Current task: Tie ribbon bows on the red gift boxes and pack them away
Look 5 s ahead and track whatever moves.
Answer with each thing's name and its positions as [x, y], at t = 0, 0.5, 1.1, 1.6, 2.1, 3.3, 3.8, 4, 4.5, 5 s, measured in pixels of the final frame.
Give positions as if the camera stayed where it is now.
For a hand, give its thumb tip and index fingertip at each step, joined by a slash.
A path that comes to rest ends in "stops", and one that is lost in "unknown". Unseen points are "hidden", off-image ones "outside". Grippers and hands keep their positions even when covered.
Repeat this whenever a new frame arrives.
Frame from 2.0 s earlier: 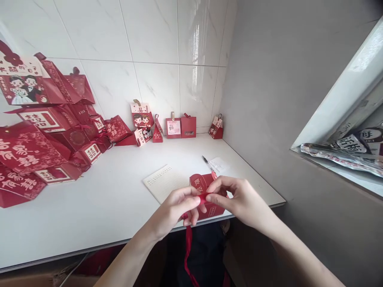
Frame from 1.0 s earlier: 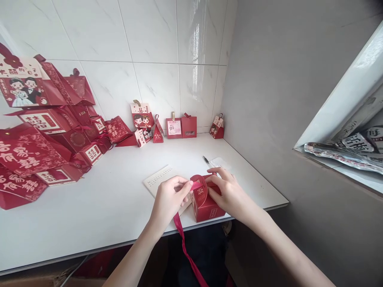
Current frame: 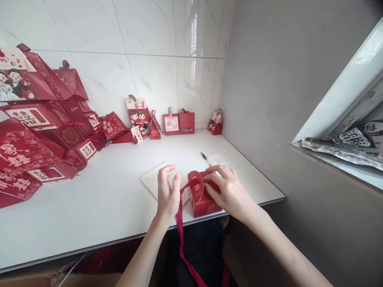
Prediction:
red satin ribbon: [180, 225] [182, 234] [187, 229] [196, 219] [199, 229] [199, 229] [218, 179] [217, 179] [215, 181] [213, 181]
left hand: [178, 174]/[177, 169] [193, 180]/[185, 194] [196, 176]/[193, 185] [206, 161]/[201, 176] [219, 175]/[212, 187] [211, 168]/[210, 169] [198, 195]/[193, 208] [194, 188]/[189, 201] [165, 173]/[149, 190] [186, 112]/[196, 128]
right hand: [208, 181]/[203, 181] [207, 182]/[200, 182] [211, 174]/[205, 178] [215, 180]/[216, 165] [224, 179]/[221, 179] [230, 160]/[233, 172] [251, 114]/[249, 131] [252, 107]/[250, 125] [281, 90]/[280, 104] [240, 93]/[233, 115]

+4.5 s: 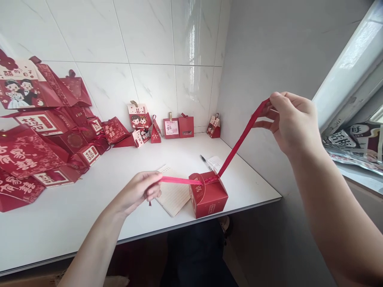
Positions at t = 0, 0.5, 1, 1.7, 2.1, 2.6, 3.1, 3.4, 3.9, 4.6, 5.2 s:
red satin ribbon: [212, 179] [210, 179] [212, 178] [209, 131] [203, 139] [211, 143] [212, 143] [216, 145] [209, 169] [211, 179] [212, 173]
left hand: [166, 173]/[152, 189] [185, 118]/[195, 131] [209, 130]/[210, 127] [216, 126]/[213, 134] [206, 120]/[202, 132] [222, 136]/[216, 142] [218, 138]/[215, 142] [203, 142]/[202, 143] [170, 162]/[167, 167] [159, 183]/[156, 187] [207, 121]/[205, 125]
right hand: [269, 98]/[268, 110] [232, 101]/[227, 120] [225, 107]/[227, 104] [212, 117]/[213, 125] [212, 152]/[207, 153] [210, 149]/[214, 149] [221, 137]/[213, 147] [230, 134]/[234, 124] [249, 155]/[254, 154] [263, 171]/[267, 166] [226, 126]/[239, 108]

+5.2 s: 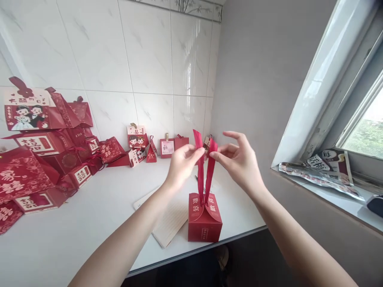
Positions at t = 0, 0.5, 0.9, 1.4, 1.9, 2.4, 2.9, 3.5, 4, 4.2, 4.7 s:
red gift box with rounded flaps: [205, 219] [204, 214] [204, 214] [204, 215] [204, 216] [205, 217] [204, 216] [204, 214] [205, 213] [201, 212] [207, 214]
left hand: [199, 146]/[198, 149] [202, 147]/[202, 154] [202, 195]/[204, 197] [200, 200]/[201, 202] [200, 200]/[200, 204] [203, 201]/[204, 201] [202, 199]/[202, 203] [200, 202]/[201, 199] [193, 199]/[185, 211] [192, 196]/[180, 206] [180, 195]/[166, 205]
right hand: [215, 151]/[226, 135] [212, 148]/[216, 144] [219, 159]/[222, 164] [211, 198]/[213, 205] [210, 201]/[211, 205] [211, 201]/[213, 205] [212, 202]/[216, 207] [215, 195]/[217, 201] [213, 195]/[220, 204] [215, 194]/[216, 204] [222, 196]/[236, 207]

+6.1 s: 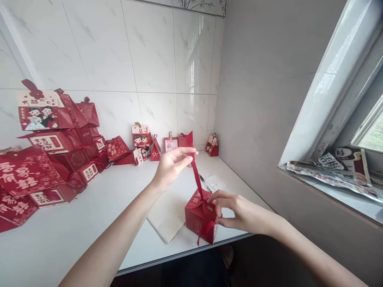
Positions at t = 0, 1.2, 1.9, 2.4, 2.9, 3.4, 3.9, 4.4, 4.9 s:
red gift box with rounded flaps: [202, 217] [181, 178] [185, 193] [188, 191] [187, 191] [187, 188] stops
red satin ribbon: [200, 191] [181, 162] [179, 185] [180, 183] [180, 182] [182, 177] [182, 178] [184, 175] [184, 173]
left hand: [194, 156]/[196, 151] [181, 139]/[182, 137] [179, 181]/[178, 181] [182, 181]/[184, 182] [183, 179]/[184, 181] [179, 175]/[180, 176] [181, 179]/[181, 178] [181, 178]/[179, 178] [182, 174]/[180, 174]
right hand: [218, 220]/[221, 221] [188, 145]/[189, 149] [195, 181]/[195, 176] [196, 181]/[196, 177] [194, 180]/[195, 176] [194, 176]/[193, 176] [191, 175]/[190, 175] [191, 173]/[191, 173] [189, 174]/[189, 172]

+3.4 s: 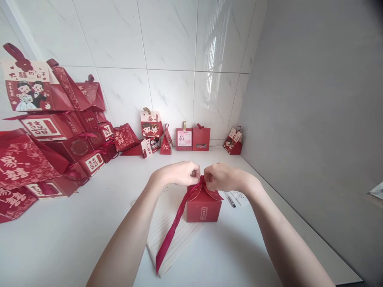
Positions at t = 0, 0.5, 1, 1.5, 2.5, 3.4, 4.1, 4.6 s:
red gift box with rounded flaps: [203, 203] [203, 202] [202, 201] [202, 202] [202, 201] [199, 191] [204, 195] [203, 196]
red satin ribbon: [197, 185] [197, 187] [200, 183] [201, 180] [199, 179] [204, 159] [207, 149] [194, 164]
left hand: [193, 182]/[194, 183] [196, 188]/[196, 186] [197, 186]/[193, 186] [198, 181]/[194, 181] [190, 179]/[188, 180] [197, 155]/[195, 161] [191, 138]/[185, 139] [195, 140]/[199, 126]
right hand: [214, 186]/[212, 186] [210, 183]/[209, 184] [209, 180]/[210, 180] [207, 182]/[207, 180] [212, 178]/[208, 179] [212, 160]/[224, 164] [218, 143]/[216, 141] [223, 130]/[218, 143]

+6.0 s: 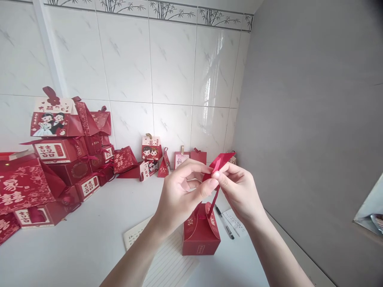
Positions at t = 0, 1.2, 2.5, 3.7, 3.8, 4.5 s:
red gift box with rounded flaps: [201, 232] [210, 275] [204, 265] [203, 267] [203, 269] [208, 272]
red satin ribbon: [217, 169] [220, 189] [213, 183] [213, 182] [213, 180] [206, 237]
left hand: [216, 179]/[217, 175] [218, 175]/[215, 181] [214, 178]/[212, 183] [203, 165]/[205, 174] [200, 165]/[204, 169] [144, 232]/[137, 242]
right hand: [211, 172]/[216, 182] [235, 174]/[234, 178] [218, 186]/[220, 192] [221, 175]/[220, 175] [224, 174]/[224, 159] [284, 217]/[285, 214]

